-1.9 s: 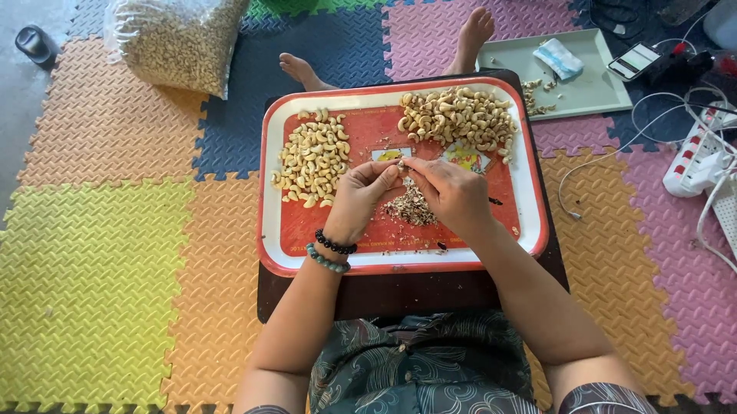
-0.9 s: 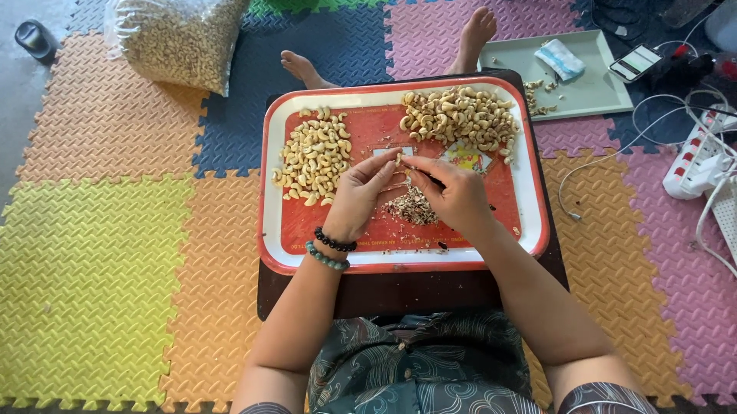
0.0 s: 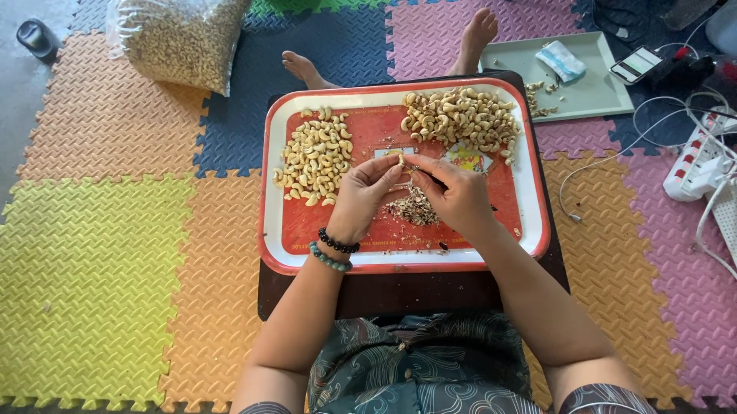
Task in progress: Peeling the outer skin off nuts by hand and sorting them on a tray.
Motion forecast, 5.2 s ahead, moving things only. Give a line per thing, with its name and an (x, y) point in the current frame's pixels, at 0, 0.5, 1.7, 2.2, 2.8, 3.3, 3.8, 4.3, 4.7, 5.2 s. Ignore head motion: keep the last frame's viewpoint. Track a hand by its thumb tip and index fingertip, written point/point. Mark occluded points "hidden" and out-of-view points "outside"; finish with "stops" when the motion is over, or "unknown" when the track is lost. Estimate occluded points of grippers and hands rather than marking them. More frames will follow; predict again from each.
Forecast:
small dark-handled peeling knife: (439, 183) (448, 181) (440, 184) (440, 185) (439, 184) (443, 184) (443, 183) (447, 179) (465, 168) (470, 160)
left hand: (396, 168)/(398, 157) (402, 171)/(404, 162) (392, 167)/(396, 154) (393, 168)/(395, 155) (399, 173)/(397, 156) (404, 176)/(400, 158) (403, 175)/(400, 160) (403, 171)/(395, 160) (350, 148)/(323, 118) (408, 141)/(414, 135)
right hand: (414, 172)/(406, 156) (421, 168)/(413, 159) (415, 175)/(405, 157) (412, 177)/(405, 156) (413, 171)/(404, 154) (416, 175)/(411, 157) (415, 174)/(406, 158) (422, 165)/(414, 149) (443, 147)/(435, 134) (451, 141)/(446, 127)

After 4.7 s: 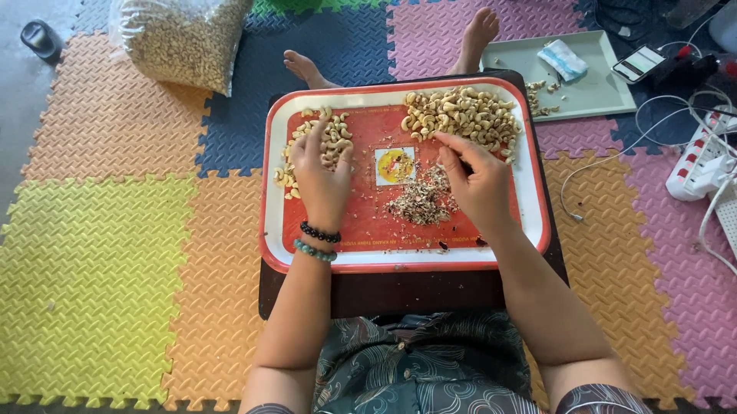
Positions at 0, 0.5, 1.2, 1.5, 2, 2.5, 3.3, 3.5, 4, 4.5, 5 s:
small dark-handled peeling knife: (464, 167) (469, 159) (440, 179) (435, 183) (438, 183) (434, 185) (442, 181) (436, 184) (449, 178) (447, 177) (440, 183)
left hand: (349, 146)/(323, 117) (409, 140)/(414, 134) (402, 172)/(395, 157) (399, 177)/(393, 164) (398, 175)/(394, 166) (397, 176)/(392, 168) (398, 176)/(391, 165) (396, 173)/(391, 161) (397, 175)/(394, 166) (401, 176)/(394, 167) (403, 177)/(391, 171)
right hand: (443, 146)/(435, 133) (451, 140)/(445, 126) (413, 169)/(407, 153) (407, 175)/(400, 157) (410, 170)/(400, 160) (406, 174)/(398, 163) (414, 169)/(407, 157) (407, 177)/(401, 161) (421, 162)/(412, 148) (421, 163)/(413, 148) (411, 174)/(400, 165)

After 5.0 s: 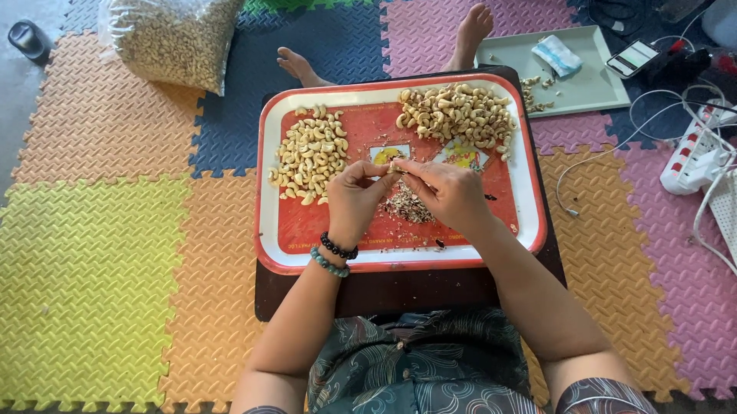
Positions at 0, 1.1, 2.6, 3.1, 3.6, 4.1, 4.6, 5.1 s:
left hand: (398, 176)/(386, 171) (398, 180)/(387, 174) (403, 176)/(390, 172) (401, 175)/(389, 165) (401, 175)/(390, 154) (401, 175)/(389, 158) (399, 174)/(389, 167) (399, 174)/(391, 168)

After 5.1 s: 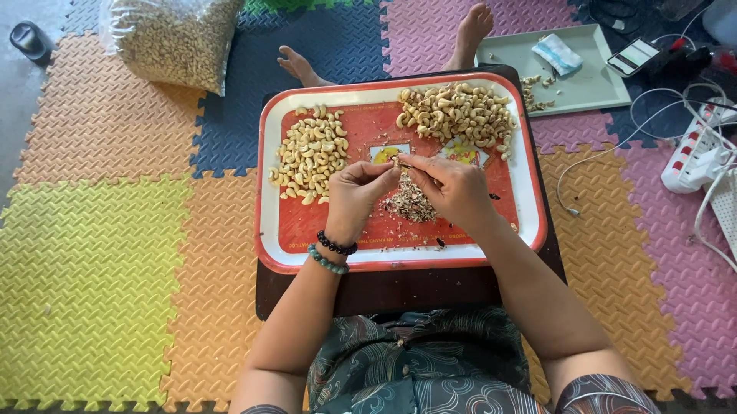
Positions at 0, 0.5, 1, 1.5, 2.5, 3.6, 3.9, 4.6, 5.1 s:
small dark-handled peeling knife: (438, 179) (441, 178) (438, 180) (454, 174) (440, 178) stops
right hand: (409, 168)/(400, 157) (413, 163)/(405, 155) (409, 171)/(399, 161) (422, 157)/(412, 150) (412, 173)/(404, 160) stops

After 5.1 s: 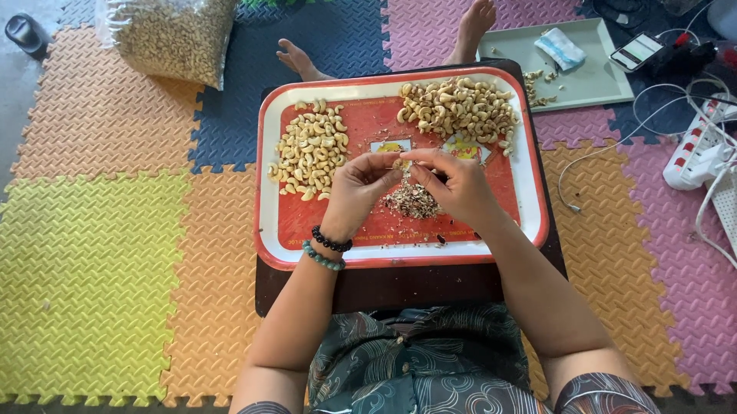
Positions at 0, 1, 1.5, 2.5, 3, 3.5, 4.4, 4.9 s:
small dark-handled peeling knife: (440, 176) (434, 182) (432, 182) (434, 180) (438, 179) (434, 183) (452, 180) (483, 151)
left hand: (403, 176)/(397, 156) (384, 158)/(390, 153) (382, 159)/(389, 156) (382, 158)/(392, 151) (381, 158)/(389, 154) (382, 160)/(392, 152) (392, 168)/(399, 164) (382, 120)/(382, 112)
right hand: (412, 166)/(403, 154) (408, 174)/(396, 167) (408, 176)/(398, 165) (407, 173)/(401, 156) (407, 170)/(395, 163) (409, 173)/(399, 155) (422, 167)/(413, 158) (463, 131)/(458, 120)

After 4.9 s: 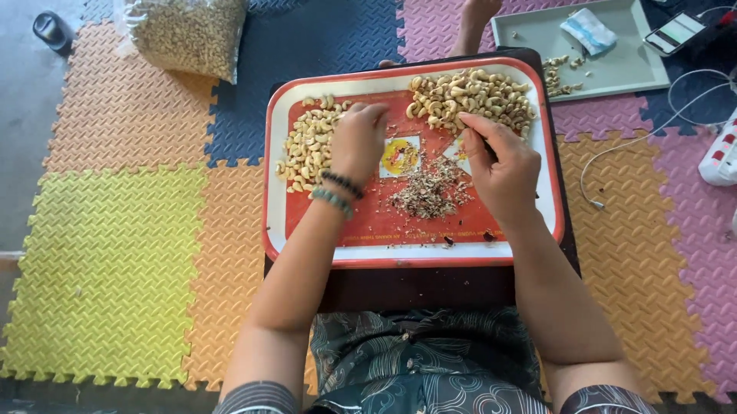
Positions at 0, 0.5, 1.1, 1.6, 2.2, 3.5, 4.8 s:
small dark-handled peeling knife: (488, 149) (479, 147) (478, 149) (453, 171) (442, 175) stops
left hand: (388, 116)/(388, 107) (401, 116)/(413, 109) (417, 161)/(416, 145) (403, 154)/(405, 131) (394, 155)/(399, 141) (389, 155)/(396, 145) (404, 172)/(401, 148)
right hand: (467, 129)/(461, 117) (460, 128)/(449, 114) (459, 131)/(449, 119) (426, 158)/(416, 150) (415, 169)/(406, 154) (413, 167)/(403, 154) (413, 170)/(408, 146)

